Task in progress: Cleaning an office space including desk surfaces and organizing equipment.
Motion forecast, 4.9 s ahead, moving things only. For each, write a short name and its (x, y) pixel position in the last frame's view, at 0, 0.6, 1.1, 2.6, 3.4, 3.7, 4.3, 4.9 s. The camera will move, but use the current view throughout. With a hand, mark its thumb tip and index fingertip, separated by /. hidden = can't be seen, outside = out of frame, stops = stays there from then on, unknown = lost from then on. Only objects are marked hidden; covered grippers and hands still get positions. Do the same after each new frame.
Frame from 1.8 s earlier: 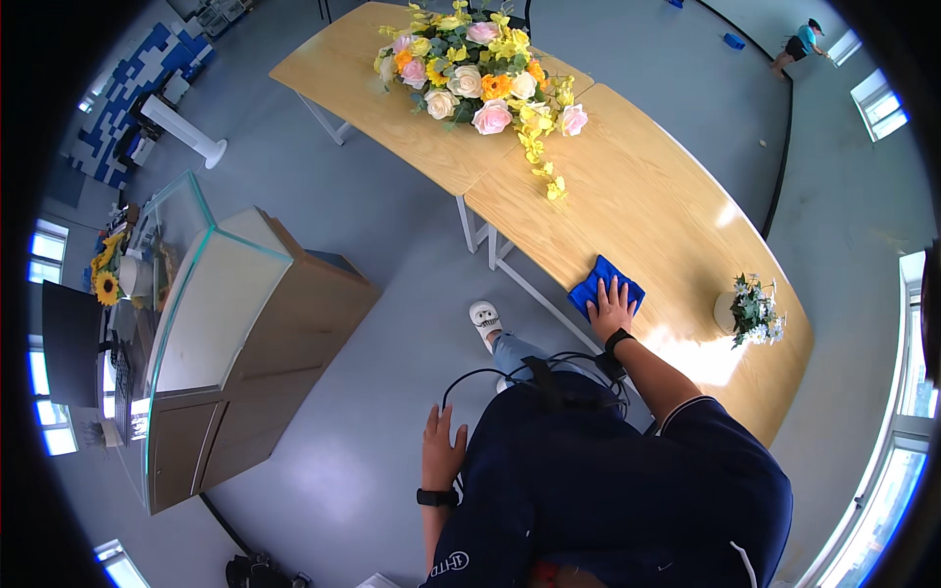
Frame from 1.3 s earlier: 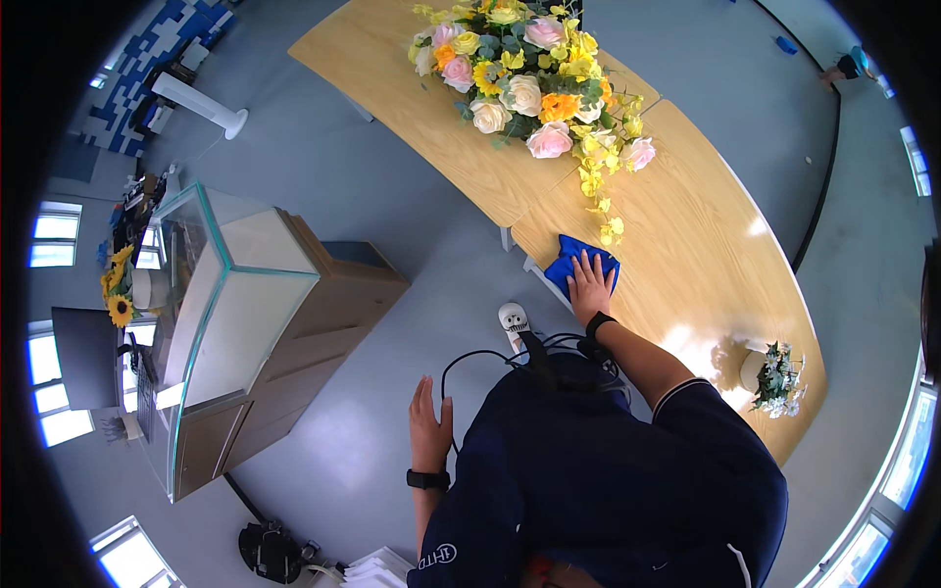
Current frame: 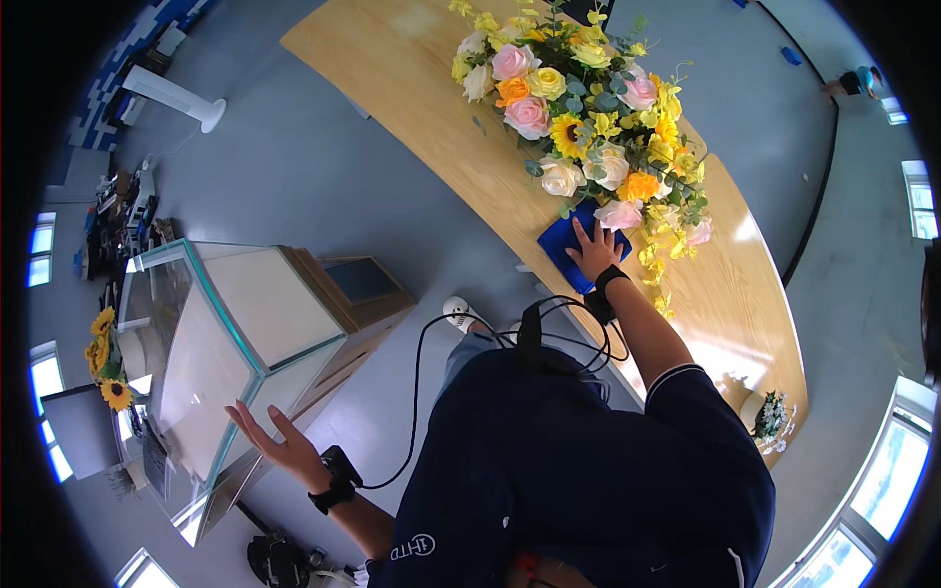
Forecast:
blue cleaning cloth: (582, 244) (587, 238) (544, 232) (490, 170) (452, 138) (437, 125) (415, 114) (403, 99)
left hand: (268, 411)/(238, 401) (227, 369)/(212, 363) (232, 364)/(218, 356) (240, 365)/(215, 354) (248, 341)/(217, 327) (261, 313)/(229, 294) (280, 188)/(254, 165) (283, 103)/(270, 86)
right hand: (568, 251)/(575, 219) (570, 240)/(583, 208) (526, 248)/(530, 210) (473, 185)/(480, 151) unknown

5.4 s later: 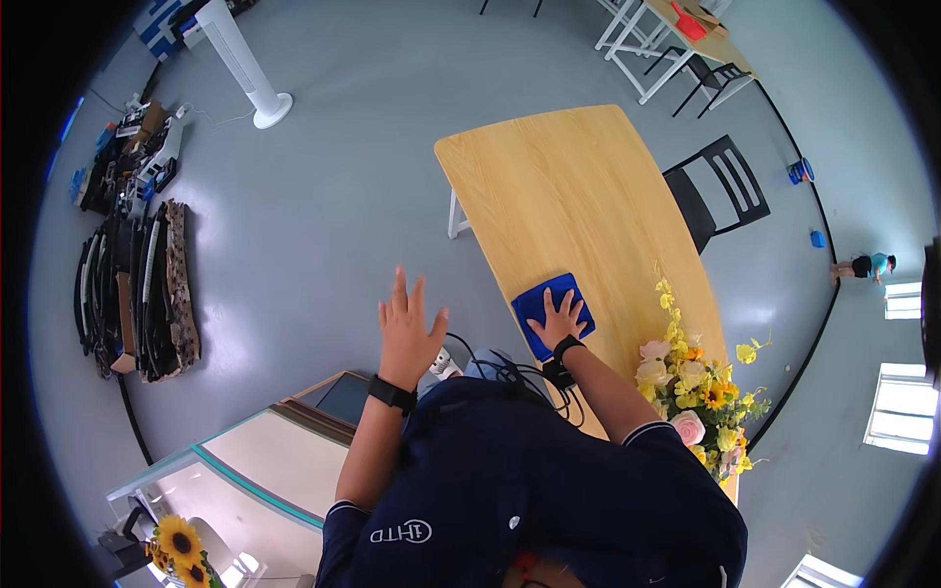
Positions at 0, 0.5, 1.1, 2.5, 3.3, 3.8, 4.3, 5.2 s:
blue cleaning cloth: (553, 315) (519, 248) (486, 181) (497, 190) (486, 186) stops
left hand: (439, 317)/(418, 284) (357, 327)/(337, 308) (301, 242)/(286, 230) (296, 113)/(296, 104) (339, 90)/(343, 84) (408, 58)/(417, 54) (430, 54)/(439, 54) (469, 44)/(476, 49)
right hand: (529, 325)/(549, 293) (495, 253)/(515, 223) (461, 184)/(483, 162) (468, 200)/(491, 191) (469, 176)/(503, 180) (461, 174)/(498, 179) stops

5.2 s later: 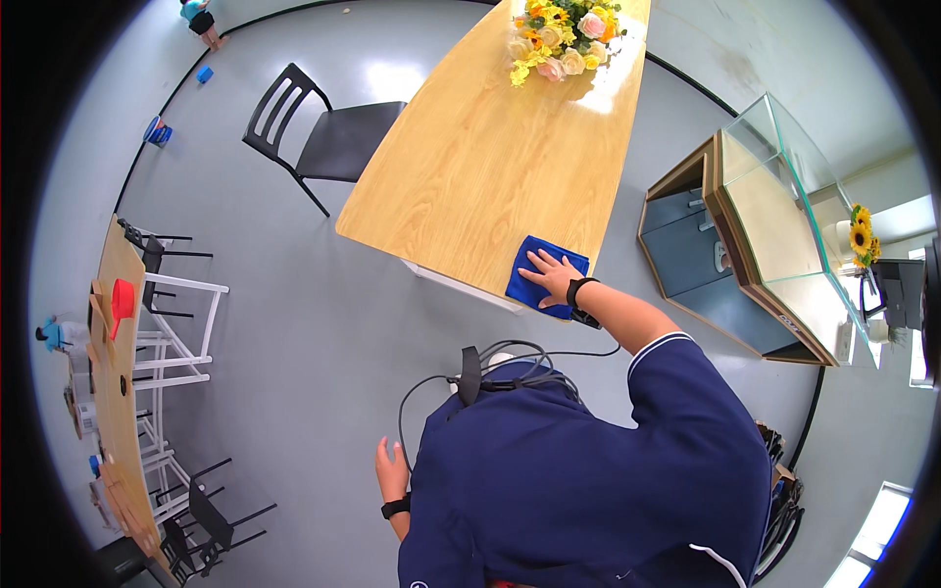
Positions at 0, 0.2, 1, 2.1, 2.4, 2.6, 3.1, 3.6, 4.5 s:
blue cleaning cloth: (547, 276) (546, 276) (540, 276) (456, 231) (415, 226) (401, 218) (411, 191) (559, 225) hidden
left hand: (395, 445)/(384, 438) (401, 446)/(392, 441) (450, 448)/(439, 446) (366, 435)/(363, 432) (370, 448)/(371, 447) (372, 445)/(379, 445) (361, 438)/(366, 440) (336, 381)/(338, 381) unknown

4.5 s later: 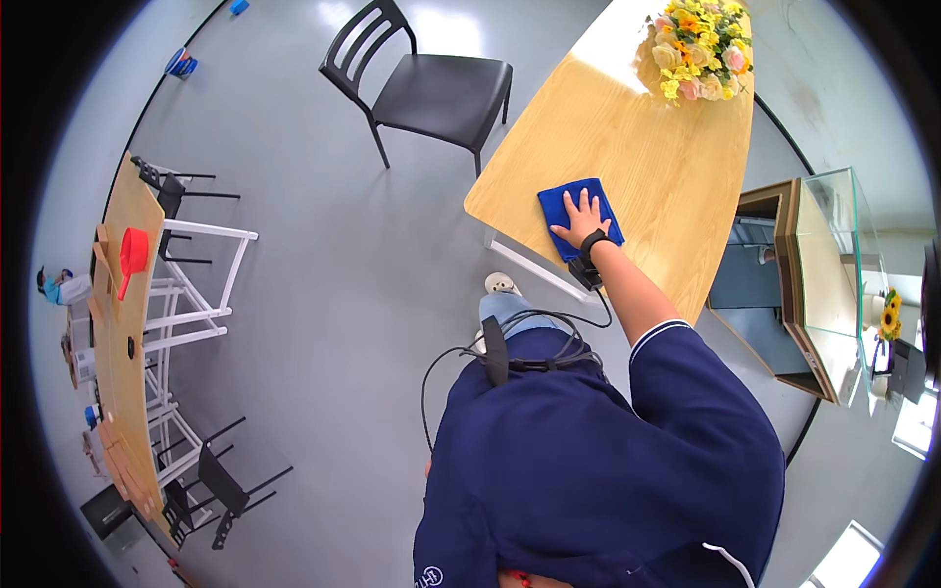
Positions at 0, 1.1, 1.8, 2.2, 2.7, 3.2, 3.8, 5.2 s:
blue cleaning cloth: hidden (533, 200) (531, 203) (530, 204) (541, 176) (576, 129) (602, 111) (621, 94)

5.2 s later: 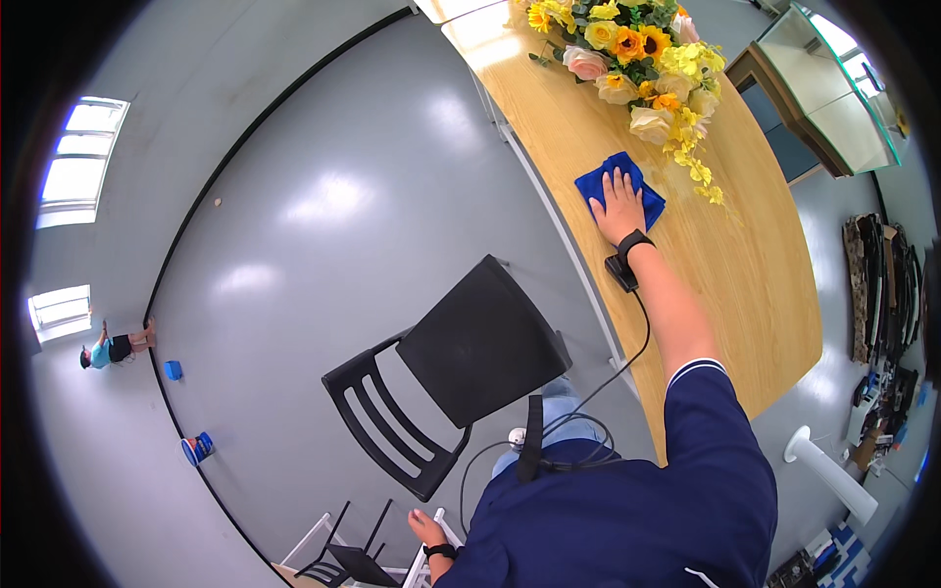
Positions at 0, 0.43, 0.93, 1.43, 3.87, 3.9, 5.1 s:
blue cleaning cloth: (619, 194) (621, 249) (595, 368) (409, 522) (198, 267) (200, 260) (265, 113)
left hand: (416, 510)/(411, 511) (443, 513)/(441, 511) (471, 539)/(475, 533) (522, 561)/(528, 553) (202, 304)/(193, 299) (203, 300)/(194, 293) (268, 91)/(273, 96)
right hand: (596, 199)/(611, 173) (604, 259)/(608, 234) (602, 353)/(589, 348) (407, 513)/(393, 513) (204, 252)/(203, 249) (207, 245)/(206, 243) (265, 140)/(313, 113)

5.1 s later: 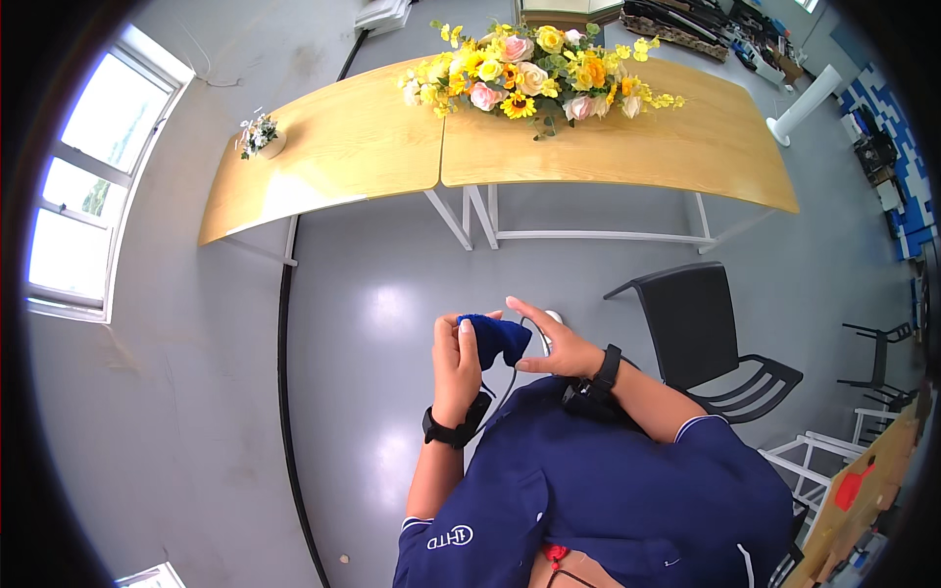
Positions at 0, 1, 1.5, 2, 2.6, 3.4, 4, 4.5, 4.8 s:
blue cleaning cloth: (496, 338) (506, 184) (539, 183) (661, 128) (617, 164) (678, 175) (542, 157) (670, 191) (632, 174)
left hand: (466, 321)/(473, 322) (457, 175)/(465, 176) (477, 150)/(483, 149) (438, 155)/(442, 155) (466, 142)/(471, 145) unknown
right hand: (525, 358)/(518, 300) (537, 174)/(535, 185) (575, 162)/(565, 168) (639, 137)/(644, 136) (600, 176)/(606, 154) (659, 179)/(669, 161) (528, 175)/(522, 148) (648, 196)/(659, 176) (611, 184)/(619, 162)

